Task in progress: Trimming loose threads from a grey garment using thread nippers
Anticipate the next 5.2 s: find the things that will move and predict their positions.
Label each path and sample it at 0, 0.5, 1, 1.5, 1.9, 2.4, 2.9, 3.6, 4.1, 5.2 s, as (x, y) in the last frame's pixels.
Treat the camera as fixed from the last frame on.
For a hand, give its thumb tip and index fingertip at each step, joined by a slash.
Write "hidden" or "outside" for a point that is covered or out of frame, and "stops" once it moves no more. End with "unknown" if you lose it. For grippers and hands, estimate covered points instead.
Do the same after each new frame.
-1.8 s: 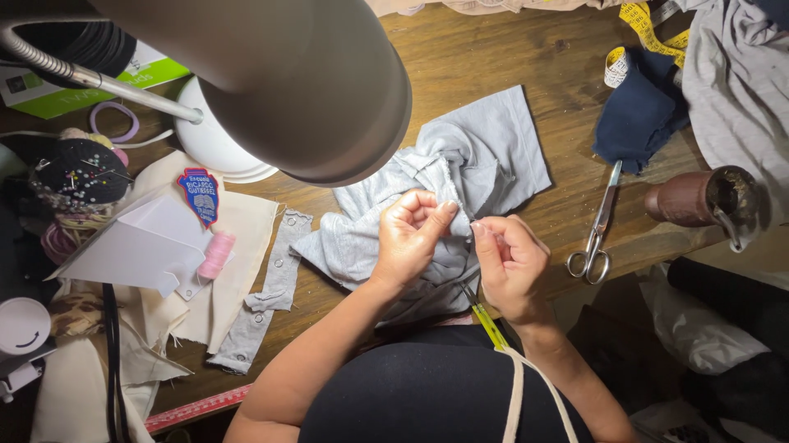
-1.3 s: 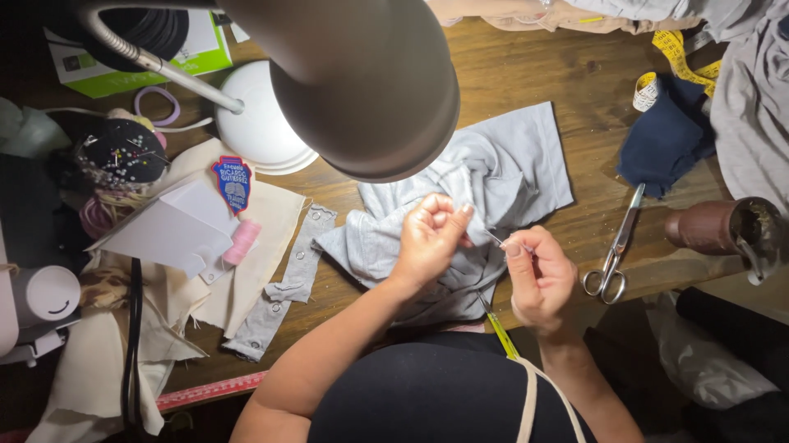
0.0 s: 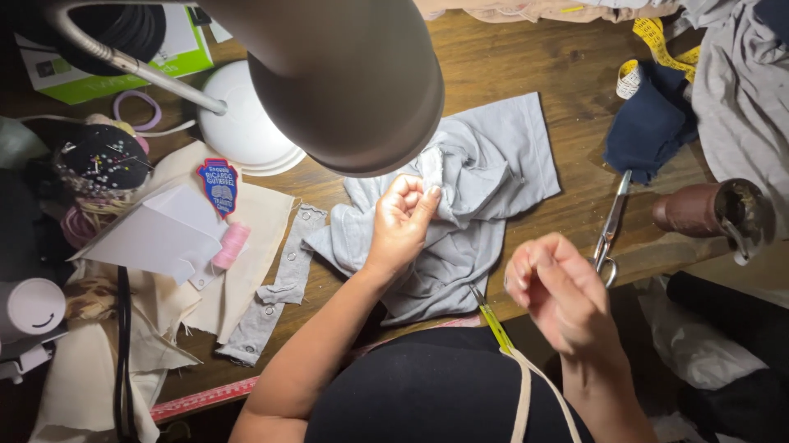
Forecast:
grey garment: (441, 203) (425, 212) (425, 212) (425, 212) (448, 204) (453, 221) (461, 238) (439, 211) (443, 214) (448, 216)
yellow thread nippers: (493, 322) (493, 322) (493, 322) (493, 322) (493, 322) (493, 322) (493, 322) (493, 322) (493, 322) (524, 309)
left hand: (435, 190)/(431, 193) (382, 227)/(365, 197) (309, 135)/(303, 130) (311, 151)/(314, 129) (495, 249)/(486, 221) (500, 220)/(500, 200) (471, 227)/(460, 218) (511, 244)/(506, 238) (511, 247)/(505, 246) (527, 264)/(526, 257)
right hand: (543, 252)/(536, 261) (372, 214)/(365, 220) (404, 123)/(391, 98) (448, 214)/(453, 189) (509, 221)/(501, 219) (508, 228)/(545, 210) (542, 240)/(532, 241) (527, 231)/(519, 227) (532, 241)/(546, 233) (537, 287)/(506, 299)

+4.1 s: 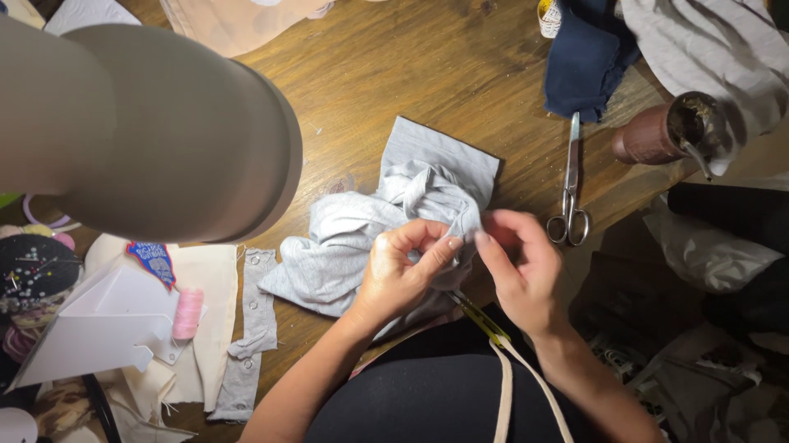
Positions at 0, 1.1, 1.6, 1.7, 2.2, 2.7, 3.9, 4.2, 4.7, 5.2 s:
yellow thread nippers: (482, 320) (496, 295) (500, 294) (500, 293) (500, 288) (502, 280) (530, 259) (526, 269) (564, 277) (512, 301)
left hand: (457, 242)/(452, 242) (477, 255)/(476, 247) (474, 251)/(474, 245) (474, 254)/(474, 246) (471, 254)/(470, 246) (478, 254)/(478, 243) (476, 259)/(480, 256) (479, 259)/(480, 259) (482, 258)/(485, 256) (498, 252)/(500, 248)
right hand: (474, 231)/(488, 217) (501, 270)/(474, 290) (502, 261)/(474, 287) (503, 263)/(474, 287) (503, 259)/(474, 288) (495, 252)/(483, 287) (491, 254)/(491, 264) (498, 260)/(501, 264) (551, 274)/(529, 261) (518, 278)/(499, 306)

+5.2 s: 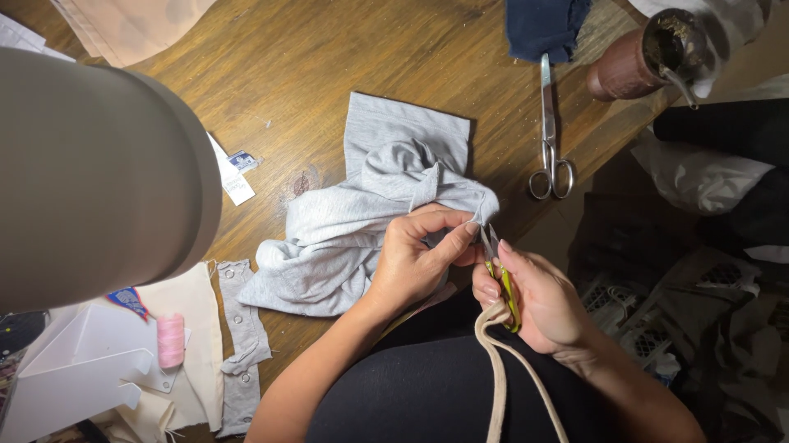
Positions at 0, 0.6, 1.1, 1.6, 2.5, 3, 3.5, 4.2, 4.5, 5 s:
yellow thread nippers: (499, 273) (501, 274) (506, 271) (504, 273) (501, 273) (504, 273) (505, 273) (529, 240) (533, 236) (527, 242)
left hand: (476, 227)/(478, 221) (476, 227)/(479, 219) (476, 226)/(482, 218) (478, 228)/(485, 221) (475, 227)/(482, 221) (475, 228)/(483, 222) (476, 228)/(484, 223) (467, 230)/(475, 235) (463, 225)/(470, 232) (474, 239)/(474, 241)
right hand: (502, 248)/(486, 281) (499, 242)/(478, 269) (498, 234)/(476, 260) (498, 237)/(472, 261) (498, 237)/(471, 263) (500, 235)/(473, 261) (495, 237)/(473, 265) (488, 228)/(497, 227) (494, 234)/(501, 229) (491, 235)/(497, 229)

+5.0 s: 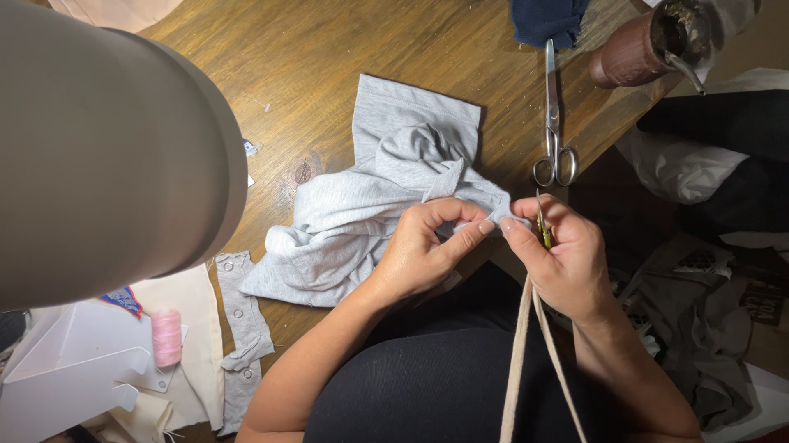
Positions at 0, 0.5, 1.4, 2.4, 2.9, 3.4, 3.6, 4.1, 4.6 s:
grey garment: (378, 192) (379, 191) (382, 191) (382, 190) (382, 191) (378, 195) (376, 199) (398, 226) (372, 239)
yellow thread nippers: (542, 226) (517, 267) (516, 253) (516, 253) (518, 255) (532, 245) (576, 218) (573, 202) (481, 204)
left hand: (492, 223)/(490, 226) (494, 222)/(498, 215) (497, 216)/(501, 207) (495, 216)/(500, 208) (495, 216)/(499, 208) (463, 215)/(467, 204) (468, 253)/(493, 228) (412, 221)/(416, 201) (372, 169)/(359, 169)
right hand: (505, 220)/(511, 213) (527, 242)/(486, 259) (516, 220)/(490, 250) (513, 220)/(491, 250) (514, 218)/(491, 249) (508, 246)/(509, 258) (525, 222)/(519, 198) (534, 197)/(522, 195) (440, 213)/(444, 190)

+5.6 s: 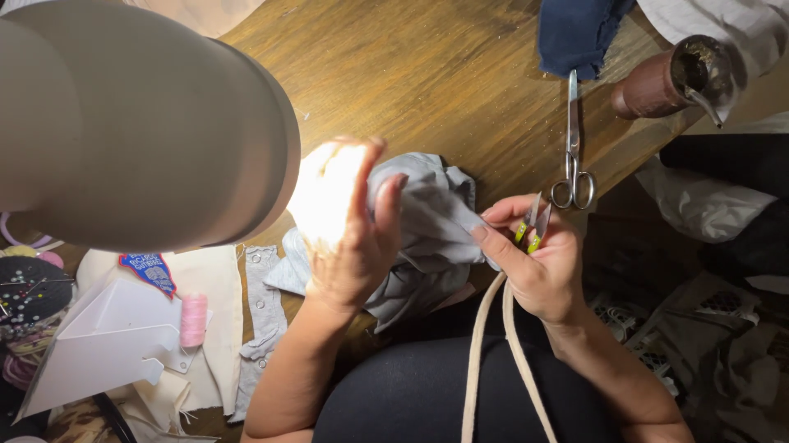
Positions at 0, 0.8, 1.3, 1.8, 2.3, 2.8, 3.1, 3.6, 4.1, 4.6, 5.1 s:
grey garment: (407, 234) (376, 224) stops
yellow thread nippers: (531, 229) (519, 208) (526, 206) (540, 213) (493, 264) (492, 262) (490, 255) (490, 255) (506, 263) (526, 209) (523, 216)
left hand: (403, 175)/(384, 140) (463, 231)/(449, 216) (454, 221)/(447, 219) (459, 218)/(437, 197) (466, 223)/(441, 203) (469, 221)/(446, 204) (465, 221)/(442, 203) (472, 222)/(469, 207) (465, 219)/(464, 203) (464, 224)/(457, 214) (476, 235)/(465, 223)
right hand: (481, 225)/(495, 215) (473, 209)/(483, 184) (476, 206)/(494, 192) (510, 204)/(508, 193) (491, 232)/(472, 263) (488, 231)/(471, 255) (481, 228)/(465, 250) (483, 227)/(463, 250) (499, 224)/(474, 247) (495, 205)/(497, 216) (494, 214)/(494, 221)

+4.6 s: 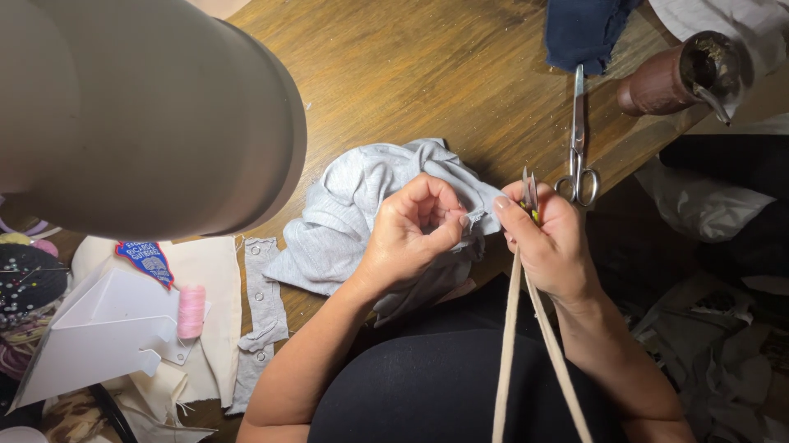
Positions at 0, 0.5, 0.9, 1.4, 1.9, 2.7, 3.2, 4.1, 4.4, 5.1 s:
yellow thread nippers: (530, 203) (528, 210) (534, 256) (500, 262) (500, 262) (508, 265) (508, 264) (503, 261) (499, 256) (529, 209)
left hand: (467, 217)/(460, 207) (480, 228)/(468, 216) (477, 220)/(472, 214) (481, 224)/(478, 222) (480, 223)/(476, 222) (481, 224)/(476, 222) (480, 223)/(477, 214) (475, 225)/(473, 207) (475, 227)/(473, 207) (477, 235)/(475, 221)
right hand: (499, 198)/(501, 210) (498, 207)/(497, 215) (546, 224)/(498, 233) (503, 229)/(467, 251) (502, 225)/(474, 252) (501, 225)/(482, 255) (505, 223)/(484, 255) (497, 225)/(478, 254) (494, 225)/(479, 255) (495, 206)/(494, 211)

